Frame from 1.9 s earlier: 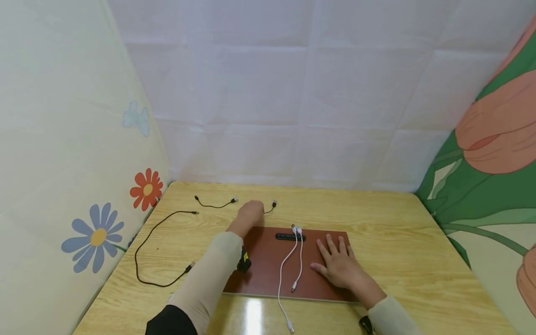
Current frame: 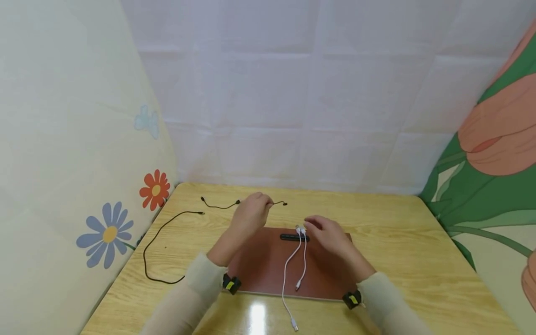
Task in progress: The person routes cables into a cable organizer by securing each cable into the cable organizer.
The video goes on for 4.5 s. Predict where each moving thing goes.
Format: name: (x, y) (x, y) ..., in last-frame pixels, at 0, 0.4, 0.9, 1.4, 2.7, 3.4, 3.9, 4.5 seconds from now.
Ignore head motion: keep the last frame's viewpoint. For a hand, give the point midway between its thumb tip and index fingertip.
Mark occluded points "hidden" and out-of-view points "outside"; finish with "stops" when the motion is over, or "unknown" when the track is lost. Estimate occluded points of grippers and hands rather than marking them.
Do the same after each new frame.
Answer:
short black USB cable: (275, 204) (281, 212) (287, 223) (291, 230) stops
left hand: (274, 207) (280, 215) (285, 227) (286, 239) (291, 252) stops
right hand: (307, 222) (295, 219) (297, 215) (296, 217) (294, 230) stops

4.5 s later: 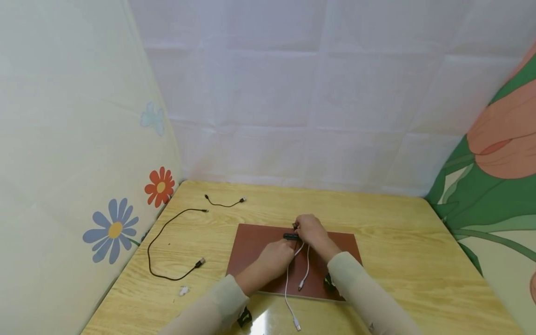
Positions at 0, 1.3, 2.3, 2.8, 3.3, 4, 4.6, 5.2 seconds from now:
short black USB cable: (296, 230) (292, 250) (292, 250) (290, 256) stops
left hand: (293, 254) (283, 261) (285, 262) (272, 235) (243, 206) (233, 204) (229, 205) (227, 210)
right hand: (298, 232) (302, 236) (324, 247) (324, 255) (324, 255) unknown

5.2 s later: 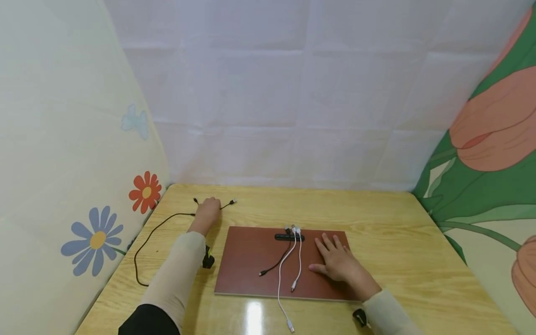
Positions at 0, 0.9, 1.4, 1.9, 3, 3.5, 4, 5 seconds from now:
short black USB cable: (215, 207) (220, 202) (223, 191) (232, 195) (258, 213) (267, 220) (272, 224) (278, 234)
left hand: (217, 213) (216, 204) (223, 195) (234, 198) (256, 217) (265, 224) (271, 231) (285, 249)
right hand: (316, 254) (314, 254) (315, 254) (315, 254) (288, 220) (280, 214) (280, 216) (284, 226)

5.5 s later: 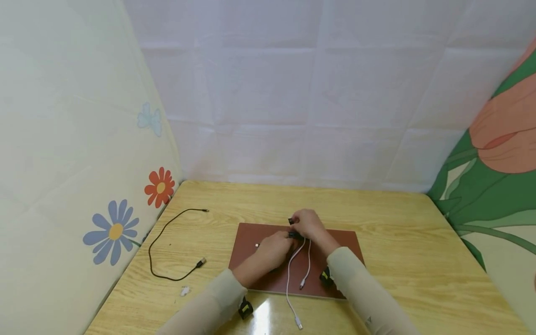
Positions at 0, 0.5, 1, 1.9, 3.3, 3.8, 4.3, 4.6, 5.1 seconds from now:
short black USB cable: (288, 234) (289, 234) (289, 232) (288, 246) (284, 252) stops
left hand: (295, 251) (294, 250) (293, 250) (286, 259) (263, 253) (232, 252) (205, 267) (202, 267) (201, 258)
right hand: (294, 228) (294, 230) (293, 231) (295, 231) (320, 235) (321, 246) unknown

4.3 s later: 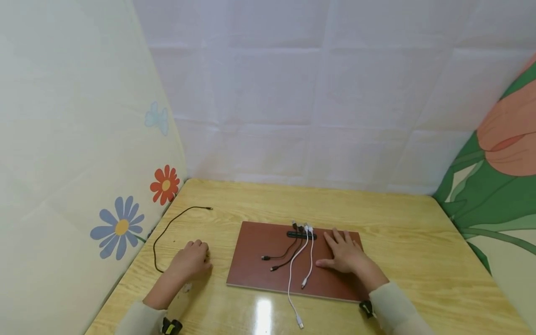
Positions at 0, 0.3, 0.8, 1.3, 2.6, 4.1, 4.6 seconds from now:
long black USB cable: (156, 240) (156, 240) (155, 241) (164, 248) (218, 244) (235, 250) (239, 253)
left hand: (208, 264) (205, 264) (204, 255) (213, 244) (265, 218) (284, 230) (281, 250)

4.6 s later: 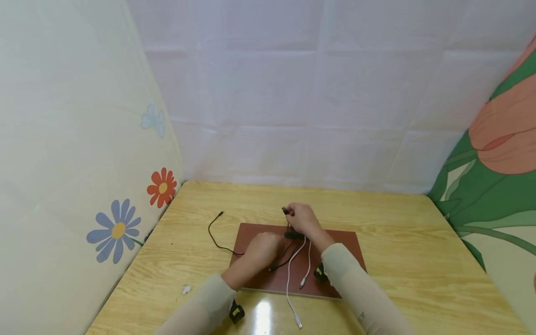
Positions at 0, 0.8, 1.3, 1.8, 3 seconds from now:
left hand: (279, 251) (286, 245) (283, 248) (288, 242) (284, 248)

